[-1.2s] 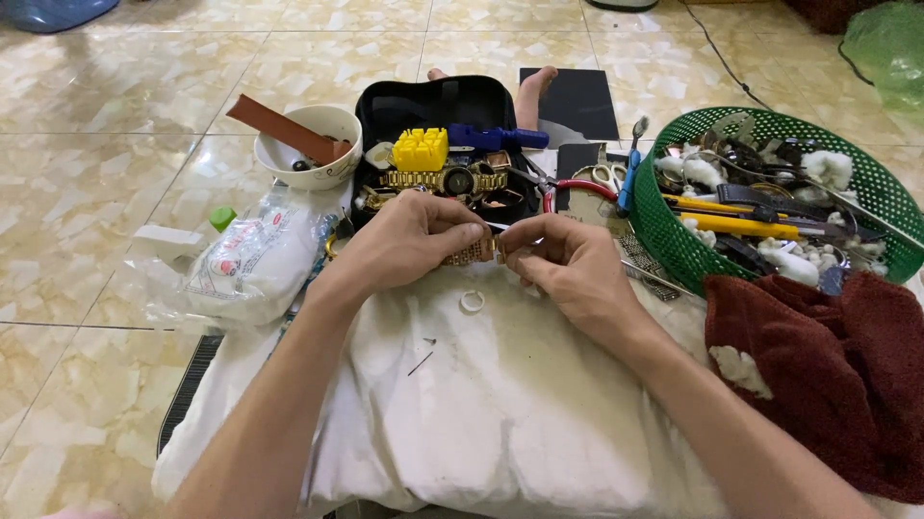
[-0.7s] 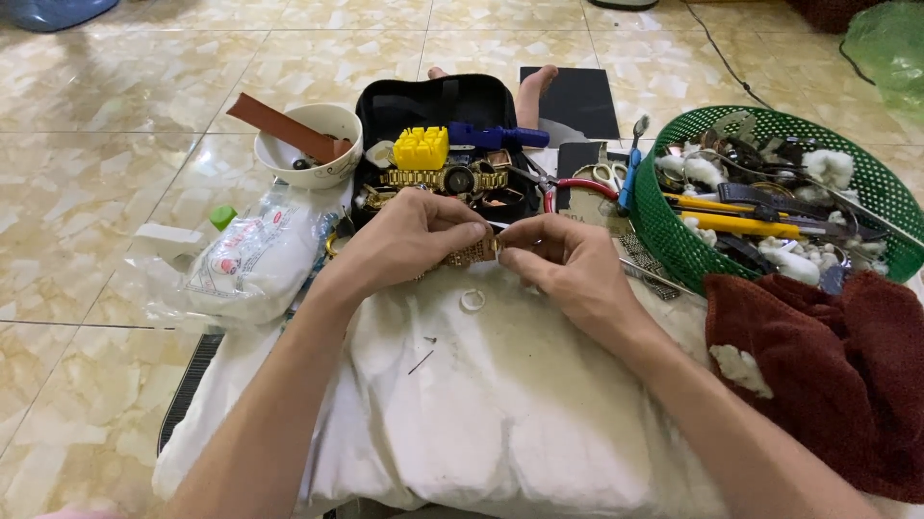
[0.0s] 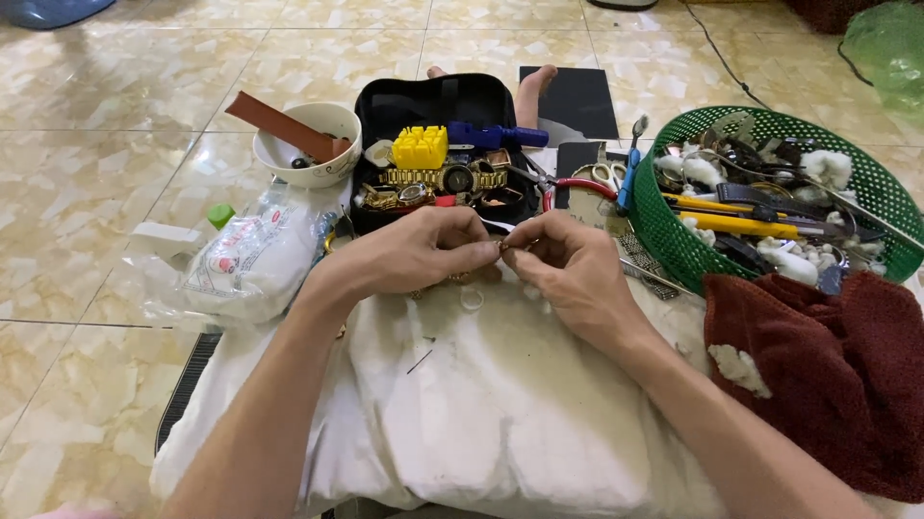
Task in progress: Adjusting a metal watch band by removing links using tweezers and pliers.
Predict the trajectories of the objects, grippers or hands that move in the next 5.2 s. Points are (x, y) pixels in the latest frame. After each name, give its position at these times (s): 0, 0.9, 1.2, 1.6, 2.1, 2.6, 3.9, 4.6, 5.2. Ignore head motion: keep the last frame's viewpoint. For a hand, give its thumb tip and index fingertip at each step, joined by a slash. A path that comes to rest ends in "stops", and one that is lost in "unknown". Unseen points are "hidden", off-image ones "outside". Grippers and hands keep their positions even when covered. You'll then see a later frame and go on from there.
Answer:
gold metal link watch: (474, 262) (445, 274) (452, 268) (473, 251) (475, 248) (477, 252) (477, 255) (482, 260) (482, 261)
left hand: (490, 254)/(490, 261) (478, 264)/(483, 238) (477, 263)/(483, 240) (483, 266)/(496, 246) (493, 269)/(497, 240) (493, 272)/(498, 245) (493, 278)/(508, 245) (492, 275)/(506, 244) (488, 278)/(509, 237)
right hand: (513, 258)/(507, 242) (507, 263)/(501, 243) (503, 265)/(504, 238) (505, 259)/(505, 231) (509, 266)/(508, 242) (508, 269)/(504, 247) (497, 274)/(494, 267) (431, 359)/(439, 352) (522, 238)/(507, 219)

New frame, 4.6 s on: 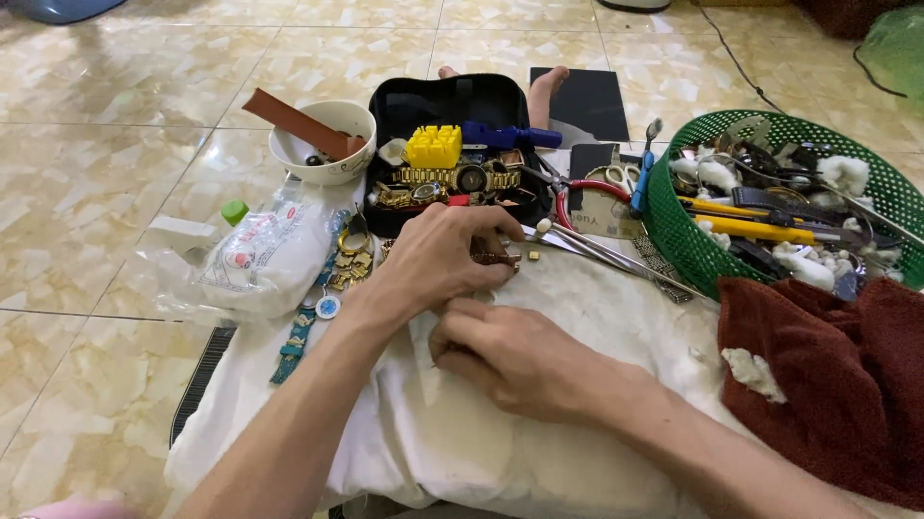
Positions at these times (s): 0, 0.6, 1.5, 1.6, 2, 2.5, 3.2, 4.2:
left hand: (502, 274)/(516, 244) (498, 277)/(520, 237) (501, 280)/(518, 232) (501, 279)/(522, 233) (502, 281)/(522, 231) (503, 281)/(527, 226) (501, 280)/(522, 229) (498, 270)/(497, 261)
right hand: (441, 357)/(449, 351) (533, 238)/(518, 219) (510, 244)/(496, 234) (513, 245)/(495, 235) (529, 254)/(507, 237) (529, 265)/(510, 242) (524, 263)/(508, 258) (578, 238)/(574, 229)

